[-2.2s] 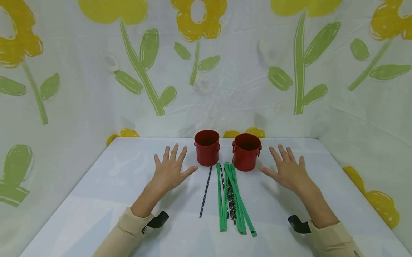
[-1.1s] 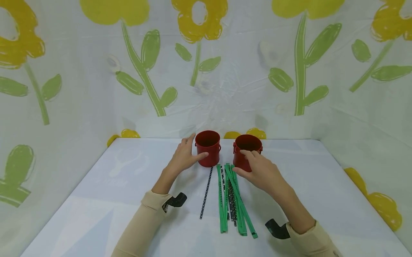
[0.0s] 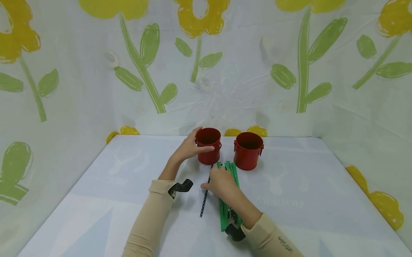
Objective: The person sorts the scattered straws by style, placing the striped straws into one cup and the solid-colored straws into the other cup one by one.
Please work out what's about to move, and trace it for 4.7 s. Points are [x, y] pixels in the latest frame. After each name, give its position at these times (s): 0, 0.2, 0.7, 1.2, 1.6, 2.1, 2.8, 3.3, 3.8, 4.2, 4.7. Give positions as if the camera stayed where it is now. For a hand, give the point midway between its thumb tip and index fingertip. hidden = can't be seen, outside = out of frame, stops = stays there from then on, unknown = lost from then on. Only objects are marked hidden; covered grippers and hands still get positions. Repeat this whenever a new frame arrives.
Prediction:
black dotted straw: [207, 191] [207, 191] [213, 191] [215, 191] [217, 182] [221, 158] [222, 129] [218, 114] [214, 127] [213, 128] [209, 134]
right hand: [205, 186] [205, 188] [208, 187] [209, 186] [212, 184] [216, 161] [218, 131] [214, 118] [211, 127] stops

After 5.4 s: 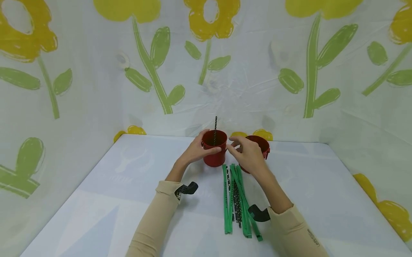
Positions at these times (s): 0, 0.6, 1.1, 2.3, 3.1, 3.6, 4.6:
black dotted straw: hidden hidden [238, 201] [235, 198] [236, 198] [236, 194] [237, 167]
right hand: [227, 143] [229, 167] [234, 180] [231, 184] [230, 182] [230, 180] [235, 159]

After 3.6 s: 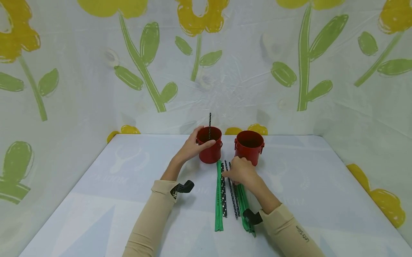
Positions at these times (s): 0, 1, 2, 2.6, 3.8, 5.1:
black dotted straw: [231, 190] [231, 164] [230, 146] [229, 118] [216, 121] [211, 132]
right hand: [225, 176] [229, 155] [230, 136] [231, 108] [217, 112] [226, 137]

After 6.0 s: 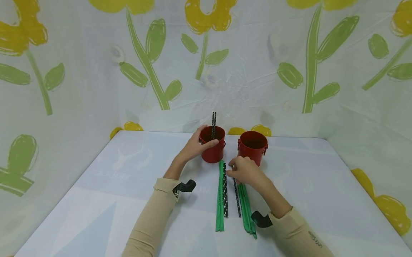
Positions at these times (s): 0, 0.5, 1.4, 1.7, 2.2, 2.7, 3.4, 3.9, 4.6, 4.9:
black straw with white pattern: [226, 191] [226, 191] [229, 191] [229, 191] [230, 191] [231, 191] [231, 191] [232, 187] [233, 179] [233, 173]
right hand: [226, 171] [224, 180] [225, 183] [225, 183] [225, 183] [225, 184] [225, 185] [225, 180] [226, 172] [227, 167]

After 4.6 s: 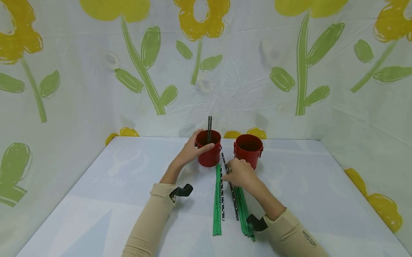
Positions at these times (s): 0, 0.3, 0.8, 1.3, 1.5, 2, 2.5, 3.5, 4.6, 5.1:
black straw with white pattern: [230, 181] [229, 176] [228, 168] [225, 158] [225, 152] [227, 128] [222, 116] [243, 190] [229, 138] [219, 112]
right hand: [222, 175] [223, 169] [223, 164] [223, 153] [223, 147] [224, 125] [219, 113] [217, 140] [225, 122] [219, 97]

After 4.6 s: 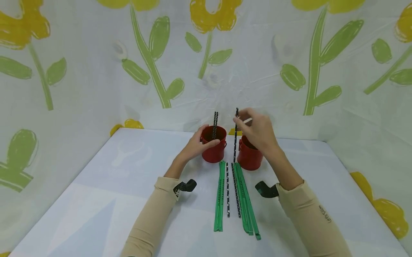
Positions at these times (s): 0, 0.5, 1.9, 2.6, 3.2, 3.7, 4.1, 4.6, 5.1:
black straw with white pattern: [236, 135] [227, 108] [217, 131] stops
black dotted straw: [236, 190] [236, 190] [236, 190] [236, 190] [234, 190] [233, 190] [234, 191] [233, 185] [233, 176]
right hand: [234, 119] [228, 93] [229, 172] [229, 176] [227, 179] [226, 179] [226, 179] [227, 171] [228, 163]

